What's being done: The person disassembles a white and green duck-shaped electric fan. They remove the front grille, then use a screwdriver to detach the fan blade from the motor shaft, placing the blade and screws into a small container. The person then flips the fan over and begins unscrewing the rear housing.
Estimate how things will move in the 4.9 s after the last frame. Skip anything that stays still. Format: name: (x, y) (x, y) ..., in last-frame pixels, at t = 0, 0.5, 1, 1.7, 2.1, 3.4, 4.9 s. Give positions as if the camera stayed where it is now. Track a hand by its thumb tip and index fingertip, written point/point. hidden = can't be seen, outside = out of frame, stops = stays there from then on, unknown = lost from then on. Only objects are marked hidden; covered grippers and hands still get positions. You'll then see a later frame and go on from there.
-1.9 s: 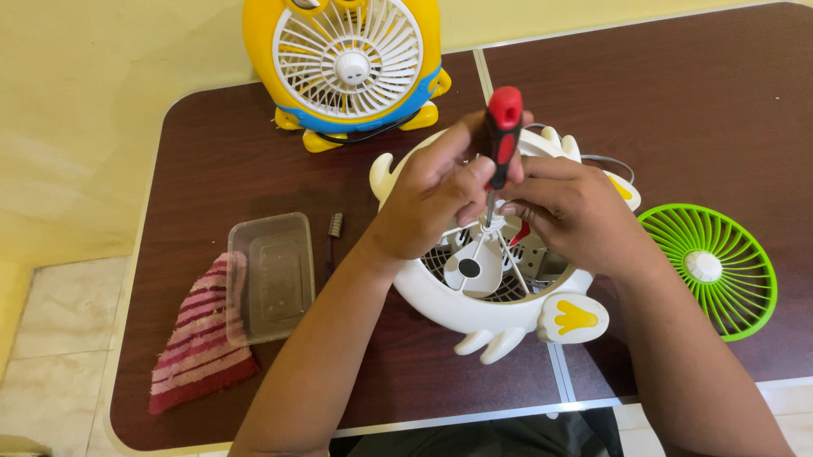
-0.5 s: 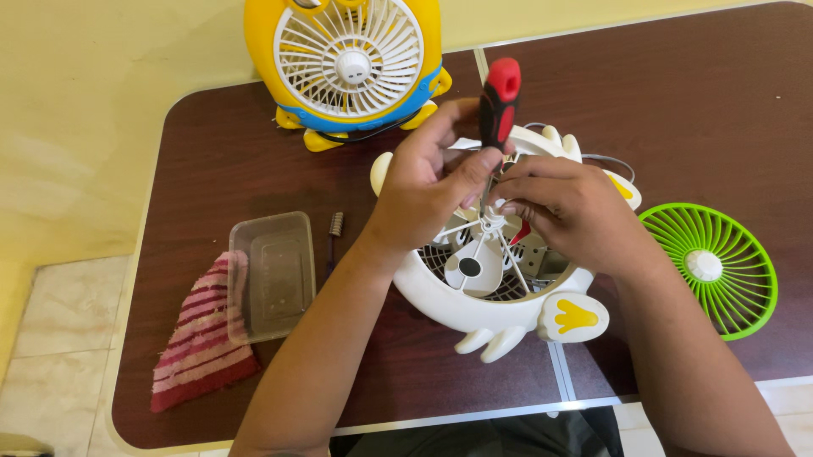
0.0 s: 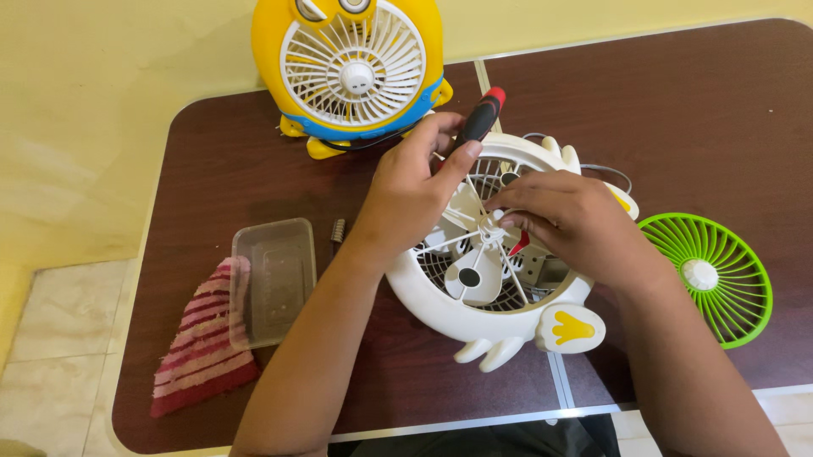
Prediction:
red and black screwdriver: (473, 131) (430, 136) (436, 163) (396, 260) (427, 329) (471, 136) (491, 161)
left hand: (474, 148)/(463, 127) (442, 167)/(422, 131) (438, 180)/(435, 158) (392, 278)/(386, 236) (418, 348)/(412, 287) (487, 167)/(471, 113) (490, 179)/(509, 127)
right hand: (514, 224)/(495, 207) (510, 274)/(506, 248) (551, 339)/(528, 310) (580, 232)/(576, 218) (546, 208)/(543, 183) (496, 238)/(494, 207) (500, 237)/(496, 212)

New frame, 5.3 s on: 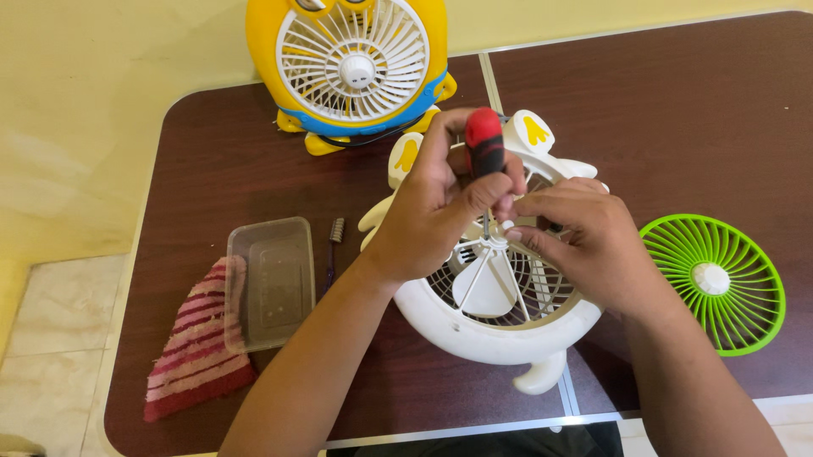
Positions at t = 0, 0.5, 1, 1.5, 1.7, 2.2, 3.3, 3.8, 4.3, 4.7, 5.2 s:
red and black screwdriver: (485, 157) (487, 166) (484, 166) (483, 176) (483, 170) (488, 152) (505, 158) (495, 150) (502, 161) (497, 159) (504, 161)
left hand: (502, 177)/(500, 130) (502, 189)/(497, 132) (496, 188)/(502, 133) (492, 190)/(500, 143) (469, 172)/(512, 131) (485, 158)/(512, 110) (505, 155)/(520, 129) (496, 165)/(521, 136) (489, 168)/(508, 139) (480, 161)/(513, 134) (483, 164)/(525, 142)

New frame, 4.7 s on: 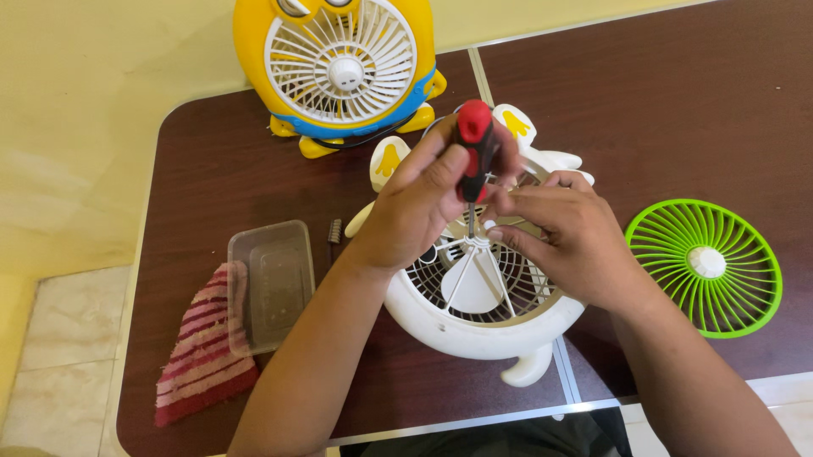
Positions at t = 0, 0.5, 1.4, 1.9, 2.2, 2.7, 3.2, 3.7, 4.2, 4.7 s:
red and black screwdriver: (474, 156) (480, 158) (478, 166) (463, 148) (447, 142) (432, 144) (357, 260) (364, 305) (390, 283) (382, 315)
white duck-shaped fan: (479, 255) (479, 255) (478, 256) (477, 256) (477, 257) (479, 251) (472, 244) (476, 241) (494, 224) (494, 224)
small white plastic hub piece: (484, 234) (484, 234) (481, 233) (484, 232) (486, 232) (487, 231) (482, 231) (495, 263) (492, 289) (440, 322)
left hand: (455, 160)/(490, 132) (457, 162)/(500, 139) (454, 161)/(504, 137) (446, 149)/(495, 121) (431, 138)/(468, 118) (434, 159)/(443, 101) (368, 281)/(356, 227) (428, 318)/(367, 262) (405, 301)/(384, 250) (395, 326)/(374, 284)
right hand: (495, 240)/(490, 215) (497, 241)/(491, 217) (495, 240)/(491, 218) (495, 239)/(491, 215) (495, 236)/(494, 214) (493, 232)/(493, 213) (487, 232)/(486, 212) (504, 264)/(501, 240) (504, 289)/(499, 268) (451, 320)/(444, 296)

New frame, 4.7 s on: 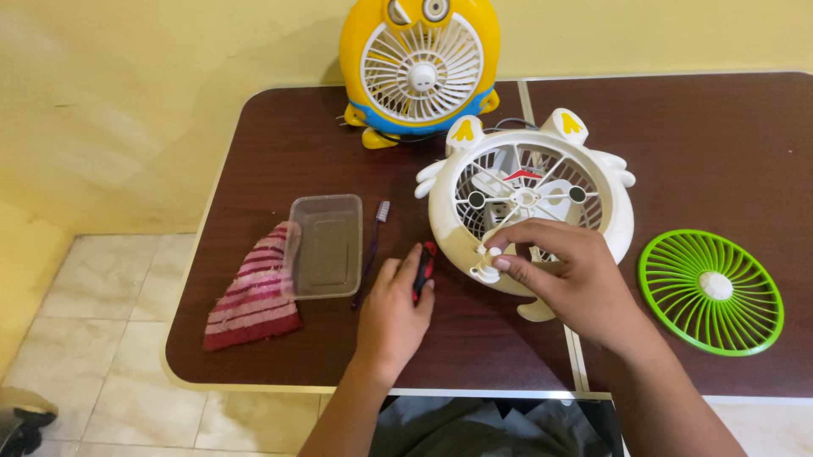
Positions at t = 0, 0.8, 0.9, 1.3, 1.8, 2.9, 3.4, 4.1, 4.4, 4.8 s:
red and black screwdriver: (420, 273) (421, 271) (425, 274) (353, 334) (282, 273) (289, 204) (291, 208) (300, 210) (291, 203) (311, 208)
small white plastic hub piece: (486, 265) (437, 294) (427, 295) (360, 295) (331, 227) (335, 211) (337, 212) (339, 213) (340, 213) (346, 218)
left hand: (431, 284)/(417, 245) (427, 293)/(412, 260) (427, 299)/(411, 268) (366, 339)/(355, 319) (293, 281)/(285, 268) (296, 220)/(296, 203) (299, 225)/(289, 193) (308, 229)/(301, 195) (297, 222)/(289, 190) (315, 229)/(310, 195)
right hand: (497, 263)/(492, 245) (446, 294)/(443, 271) (436, 292)/(432, 269) (366, 284)/(361, 272) (344, 217)/(333, 212) (336, 222)/(326, 210) (337, 229)/(334, 205) (339, 231)/(328, 207) (341, 231)/(331, 206) (341, 232)/(336, 213)

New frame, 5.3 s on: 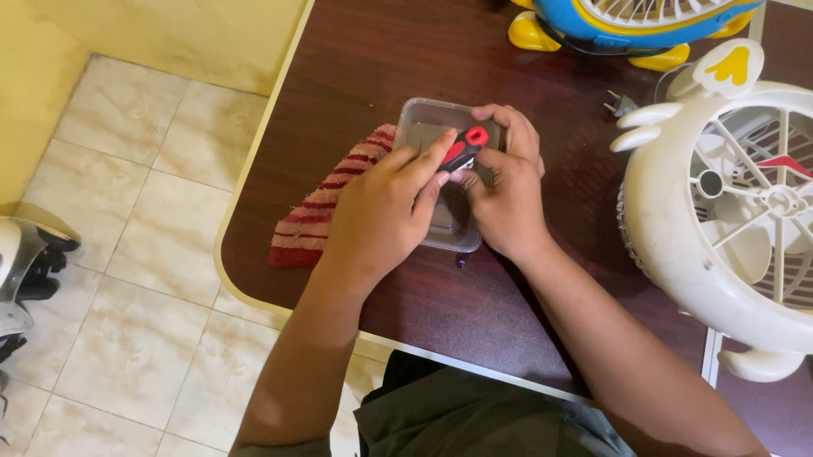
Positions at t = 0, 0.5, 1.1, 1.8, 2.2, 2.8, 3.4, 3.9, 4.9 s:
red and black screwdriver: (457, 152) (455, 150) (435, 159) (447, 243) (502, 281) (519, 287) (518, 295) stops
small white plastic hub piece: (467, 164) (469, 160) (477, 159) (510, 250) (548, 307) (607, 337) (649, 352) (719, 367) outside
left hand: (444, 180)/(455, 130) (444, 174)/(449, 126) (431, 179)/(432, 133) (443, 272)/(433, 239) (507, 310)/(498, 276) (534, 308)/(524, 277) (627, 365)/(630, 337) (700, 374)/(703, 348) outside
right hand: (453, 180)/(461, 164) (457, 177)/(464, 149) (472, 178)/(470, 149) (502, 266)/(512, 240) (539, 324)/(549, 299) (600, 352)/(610, 326) (650, 374)/(669, 346) (722, 387)/(745, 364) outside

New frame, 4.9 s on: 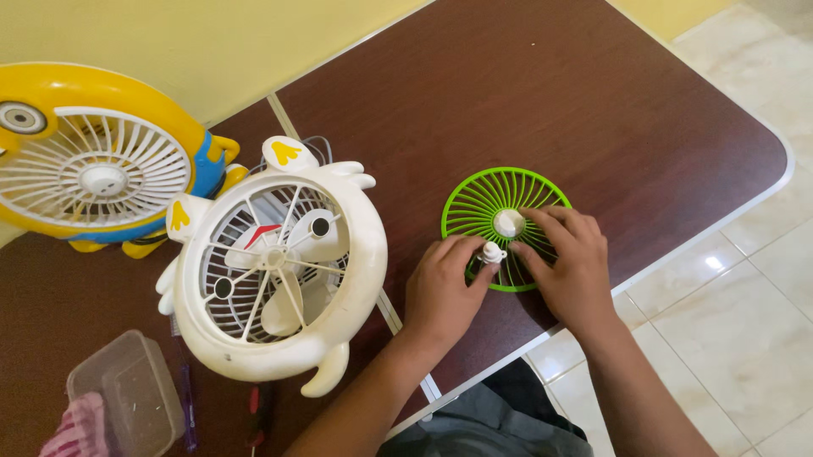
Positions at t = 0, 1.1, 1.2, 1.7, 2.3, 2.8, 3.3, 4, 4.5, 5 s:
white duck-shaped fan: (280, 269) (280, 269) (280, 269) (280, 269) (280, 269) (280, 269) (287, 267) (280, 266) (252, 277) (274, 265)
small white plastic hub piece: (492, 254) (485, 224) stops
left hand: (496, 268)/(484, 244) (492, 261)/(461, 218) (489, 274)/(460, 228) (438, 357)/(409, 309) (297, 398)/(288, 376) (229, 384)/(220, 361) (171, 321)/(189, 294) (179, 383)/(196, 343) (221, 384)/(241, 360) (227, 365)/(221, 327)
right hand: (514, 246)/(524, 216) (506, 258)/(511, 225) (501, 263)/(507, 229) (456, 307)/(453, 276) (403, 319)/(401, 291) (402, 289)/(394, 237) (376, 268)/(355, 221) (377, 326)/(358, 281) (330, 385)/(300, 356) (335, 415)/(310, 398)

